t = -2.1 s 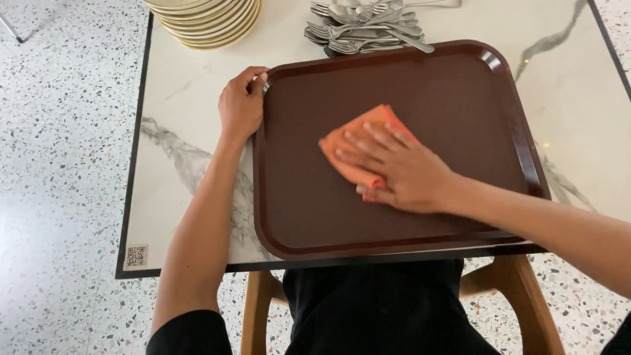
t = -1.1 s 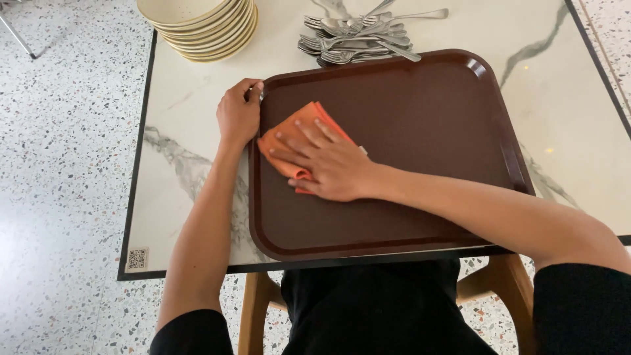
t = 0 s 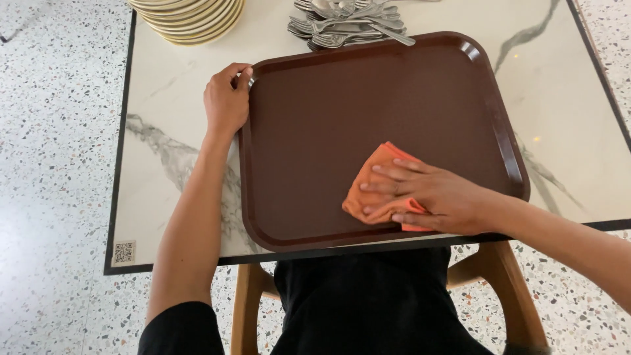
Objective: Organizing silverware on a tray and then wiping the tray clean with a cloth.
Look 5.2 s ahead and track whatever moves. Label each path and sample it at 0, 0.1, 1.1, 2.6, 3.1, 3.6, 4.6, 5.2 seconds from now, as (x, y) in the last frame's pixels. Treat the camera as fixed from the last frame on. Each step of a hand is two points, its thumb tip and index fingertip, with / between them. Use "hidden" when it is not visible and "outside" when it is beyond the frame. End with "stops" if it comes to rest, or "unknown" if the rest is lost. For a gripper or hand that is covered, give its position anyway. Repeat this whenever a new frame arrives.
orange cloth: (386, 186) (383, 164) (428, 116) (346, 153) (296, 112) (360, 180) (332, 73) (336, 140)
right hand: (392, 218)/(372, 216) (384, 202)/(364, 190) (411, 147)/(395, 111) (347, 199)/(320, 170) (277, 153)/(261, 120) (365, 212)/(339, 198) (311, 86)/(317, 77) (329, 168)/(308, 152)

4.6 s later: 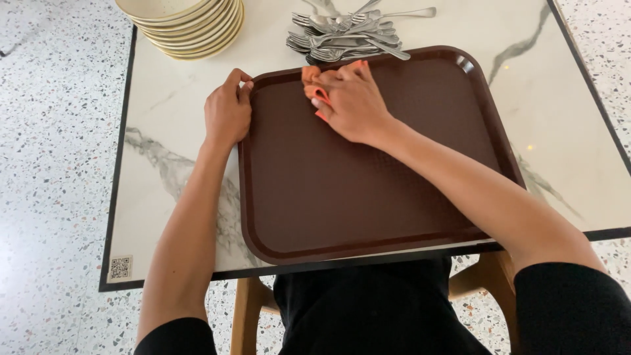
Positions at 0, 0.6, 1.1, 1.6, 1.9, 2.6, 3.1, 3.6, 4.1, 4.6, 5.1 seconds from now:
orange cloth: (333, 87) (338, 153) (329, 103) (337, 179) (318, 114) (316, 107) (302, 176) (340, 119) (294, 169) (327, 118) (323, 186)
right hand: (313, 100)/(318, 91) (331, 182)/(310, 165) (305, 125)/(297, 97) (342, 211)/(306, 189) (294, 147)/(282, 112) (304, 142)/(286, 109) (309, 220)/(269, 190) (330, 161)/(309, 129) (299, 217)/(264, 186) (315, 160)/(293, 128) (327, 220)/(292, 205)

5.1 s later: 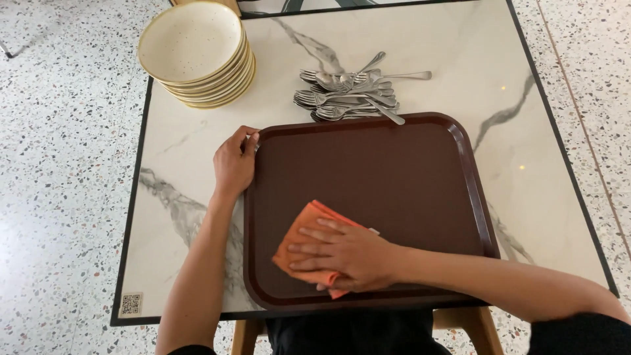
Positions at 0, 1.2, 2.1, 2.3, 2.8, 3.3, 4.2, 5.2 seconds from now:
orange cloth: (320, 247) (360, 214) (318, 164) (298, 172) (376, 191) (313, 165) (357, 278) (488, 292)
left hand: (253, 135)/(258, 139) (256, 136)/(258, 137) (257, 135)/(258, 137) (257, 136)/(258, 137) (256, 136)/(260, 137) (256, 136)/(258, 137) (263, 136)/(270, 126) (263, 139)/(264, 126)
right hand: (322, 281)/(292, 261) (335, 213)/(335, 190) (297, 181)/(291, 156) (277, 196)/(267, 170) (352, 212)/(346, 178) (281, 181)/(284, 149) (350, 300)/(335, 301) (466, 298)/(470, 269)

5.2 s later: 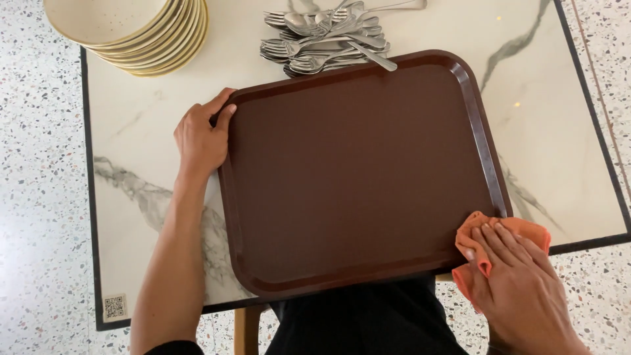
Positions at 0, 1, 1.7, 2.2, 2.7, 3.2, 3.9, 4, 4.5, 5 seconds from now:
orange cloth: (496, 252) (461, 122) (396, 100) (348, 156) (432, 113) (334, 157) (319, 181) (336, 212) (376, 129) (365, 218)
right hand: (472, 262)/(475, 229) (433, 114)/(444, 93) (354, 114)/(362, 78) (331, 184)/(312, 152) (392, 124)/(396, 88) (316, 193)/(294, 160) (301, 224)/(281, 184) (337, 246)/(295, 225) (346, 148)/(332, 110) (363, 254)/(325, 224)

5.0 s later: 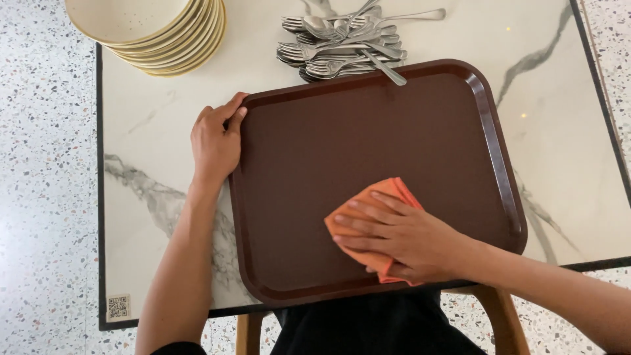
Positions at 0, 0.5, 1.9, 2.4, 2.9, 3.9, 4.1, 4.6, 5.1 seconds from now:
orange cloth: (377, 230) (419, 139) (502, 255) (476, 160) (408, 181) (426, 179) (425, 127) (346, 210) (352, 130)
right hand: (373, 266)/(337, 234) (371, 145)/(391, 98) (477, 264)/(477, 220) (451, 148)/(450, 118) (389, 194)/(370, 170) (396, 205)/(393, 163) (379, 142)/(389, 99) (339, 256)/(313, 220) (321, 168)/(321, 121)

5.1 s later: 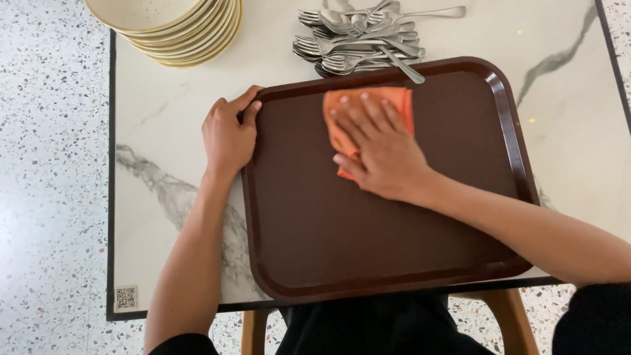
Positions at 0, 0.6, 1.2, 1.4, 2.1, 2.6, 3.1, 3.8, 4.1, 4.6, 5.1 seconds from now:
orange cloth: (368, 128) (481, 166) (333, 127) (289, 153) (364, 150) (320, 261) (457, 272) (505, 250) (498, 210) (478, 124) (417, 111)
right hand: (335, 166)/(336, 119) (433, 179)/(457, 130) (292, 159)/(301, 109) (255, 189)/(258, 140) (336, 183)/(330, 137) (329, 303)/(292, 278) (441, 285)/(424, 285) (498, 239)/(510, 210) (491, 189)/(505, 163) (444, 121)/(451, 88) (373, 125)/(379, 88)

